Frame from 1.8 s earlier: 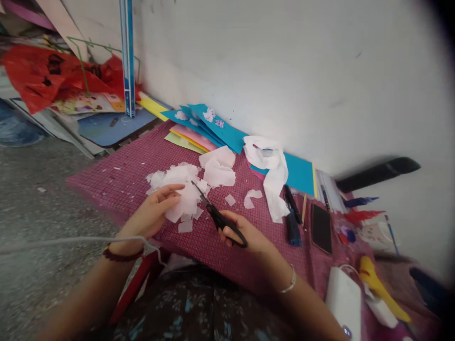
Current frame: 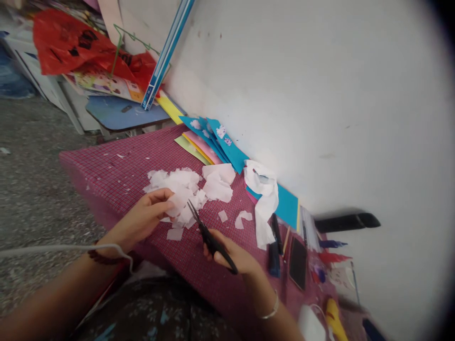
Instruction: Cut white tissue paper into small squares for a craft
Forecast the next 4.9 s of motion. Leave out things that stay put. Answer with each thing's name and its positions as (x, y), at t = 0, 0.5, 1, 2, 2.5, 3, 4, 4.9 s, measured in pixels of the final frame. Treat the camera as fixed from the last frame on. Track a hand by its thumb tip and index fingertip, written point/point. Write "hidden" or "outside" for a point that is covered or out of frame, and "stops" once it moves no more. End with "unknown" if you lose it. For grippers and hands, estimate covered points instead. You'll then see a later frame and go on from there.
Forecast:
black-handled scissors: (210, 240) (207, 240) (216, 232) (264, 252) (291, 255) (284, 254) (207, 240) (201, 242)
folded white tissue piece: (180, 205) (183, 211) (182, 202) (217, 206) hidden hidden hidden hidden
curved white tissue scrap: (242, 218) (242, 218) (242, 218) (242, 218) (242, 218) (247, 217) (174, 206) (163, 206)
left hand: (178, 205)/(174, 206) (186, 210)/(179, 213) (181, 199)/(179, 202) (214, 213)/(210, 209) (238, 214)/(247, 218) (268, 220)/(263, 219) (190, 203)/(181, 205) (177, 201)/(172, 201)
right hand: (213, 262)/(200, 239) (203, 258)/(197, 235) (234, 250)/(202, 243) (282, 273)/(246, 254) (302, 274)/(276, 254) (295, 279)/(267, 246) (202, 260)/(196, 231) (200, 264)/(192, 237)

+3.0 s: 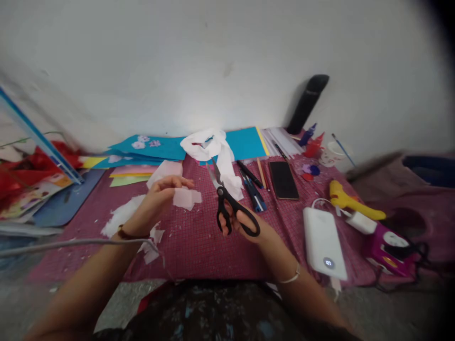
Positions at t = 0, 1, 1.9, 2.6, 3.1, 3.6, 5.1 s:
black-handled scissors: (227, 200) (154, 248) (151, 254) (155, 242) (153, 253) (153, 254) (182, 224)
curved white tissue scrap: (184, 198) (126, 244) (117, 252) (128, 244) (126, 241) (126, 236) (157, 203)
left hand: (183, 191)/(180, 193) (116, 237)/(114, 243) (100, 247)/(106, 246) (114, 247)/(119, 246) (113, 246)/(113, 249) (111, 246)/(113, 245) (149, 217)/(154, 198)
right hand: (237, 215)/(216, 204) (148, 270)/(148, 247) (148, 274)/(149, 255) (150, 259)/(158, 243) (151, 274)/(156, 258) (154, 271)/(162, 258) (198, 224)/(178, 237)

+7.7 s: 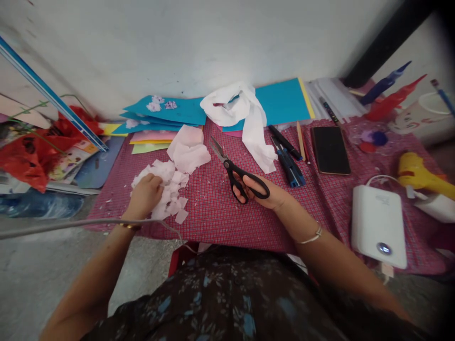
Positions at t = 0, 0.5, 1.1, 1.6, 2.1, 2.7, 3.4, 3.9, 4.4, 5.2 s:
black-handled scissors: (235, 171) (232, 172) (232, 173) (234, 170) (236, 170) (257, 152) (249, 159) (250, 155) (285, 213) (266, 198)
white tissue sheet: (191, 157) (191, 157) (191, 157) (191, 157) (187, 143) (233, 176) (230, 179) (230, 179) (233, 178) (206, 205)
left hand: (160, 187)/(162, 187) (181, 211)/(179, 192) (141, 187)/(142, 182) (177, 153)/(172, 147) (176, 131)/(168, 117) (229, 194)/(239, 186) (172, 163)/(172, 154) (165, 180)/(165, 171) (224, 169)/(222, 150) (193, 214)/(186, 191)
right hand: (243, 176)/(233, 185) (241, 178)/(232, 186) (238, 180)/(234, 188) (240, 177)/(236, 184) (241, 178)/(238, 184) (258, 156)/(253, 166) (249, 163)/(247, 170) (251, 163)/(247, 169) (288, 233)/(274, 215) (265, 208)/(263, 195)

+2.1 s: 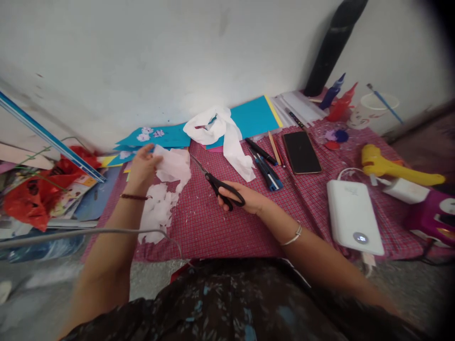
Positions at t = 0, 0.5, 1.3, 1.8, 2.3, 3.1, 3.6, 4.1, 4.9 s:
black-handled scissors: (215, 184) (232, 165) (228, 171) (226, 169) (261, 216) (250, 205) (245, 194) stops
white tissue sheet: (173, 165) (215, 189) (214, 192) (214, 192) (220, 190) (196, 220) (205, 226) (213, 228) (220, 235)
left hand: (163, 156)/(156, 145) (216, 206)/(224, 198) (161, 185)/(162, 176) (155, 201)/(155, 193) (211, 183)/(208, 166) (185, 230)/(178, 209) (193, 238)/(202, 230) (199, 247)/(206, 235) (206, 260)/(216, 257)
right hand: (216, 190)/(219, 196) (230, 169)/(232, 178) (226, 176)/(228, 182) (225, 176)/(227, 181) (262, 235)/(253, 220) (248, 214)/(246, 203) (232, 244)/(216, 217) (230, 245)/(225, 249) (222, 217)/(221, 219)

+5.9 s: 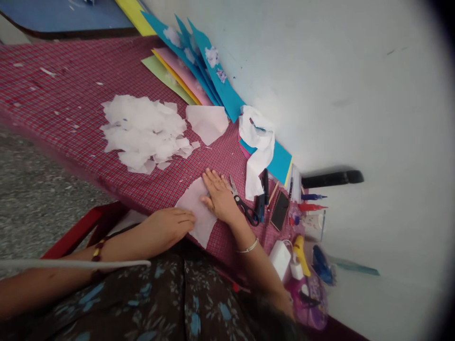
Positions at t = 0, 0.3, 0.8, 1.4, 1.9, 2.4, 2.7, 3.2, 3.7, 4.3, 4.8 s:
white tissue sheet: (199, 208) (201, 206) (203, 205) (209, 200) (206, 199) (205, 200) (207, 201) (205, 199) (213, 203) (235, 193) (238, 157)
left hand: (185, 227)/(195, 228) (188, 227)/(196, 228) (193, 218)/(194, 225) (195, 197)/(199, 186) (193, 185)/(194, 174) (195, 183)/(194, 176) (195, 183)/(196, 176) (192, 184)/(197, 177) (206, 199)/(207, 197) (243, 168)/(243, 171) (242, 158)/(245, 144)
right hand: (199, 198)/(201, 175) (188, 217)/(187, 190) (229, 253)/(214, 240) (216, 223)/(213, 212) (215, 217)/(212, 208) (216, 215)/(212, 209) (227, 212)/(224, 209) (221, 201)/(218, 199) (226, 209)/(223, 206) (237, 195)/(237, 198) (243, 222)/(246, 209)

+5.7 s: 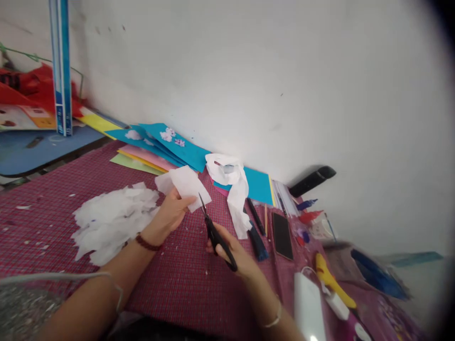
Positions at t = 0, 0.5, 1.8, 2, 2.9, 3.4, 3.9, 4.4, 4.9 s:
white tissue sheet: (189, 188) (194, 190) (203, 201) (198, 202) (207, 214) (203, 216) (204, 220) (187, 191) (183, 192)
narrow white tissue strip: hidden hidden hidden hidden hidden hidden (216, 202) (222, 213) (222, 213)
left hand: (199, 195)/(195, 178) (202, 200)/(197, 185) (205, 204)/(201, 191) (198, 195)/(195, 189) (209, 206)/(206, 205) (204, 202)/(196, 204) (208, 213)/(206, 209) (187, 186)/(185, 179) (185, 187)/(181, 182)
right hand: (215, 252)/(207, 224) (212, 244)/(206, 225) (212, 243)/(207, 228) (209, 245)/(206, 229) (221, 240)/(209, 231) (215, 242)/(205, 233) (219, 237)/(211, 232) (224, 242)/(212, 233) (216, 256)/(206, 240)

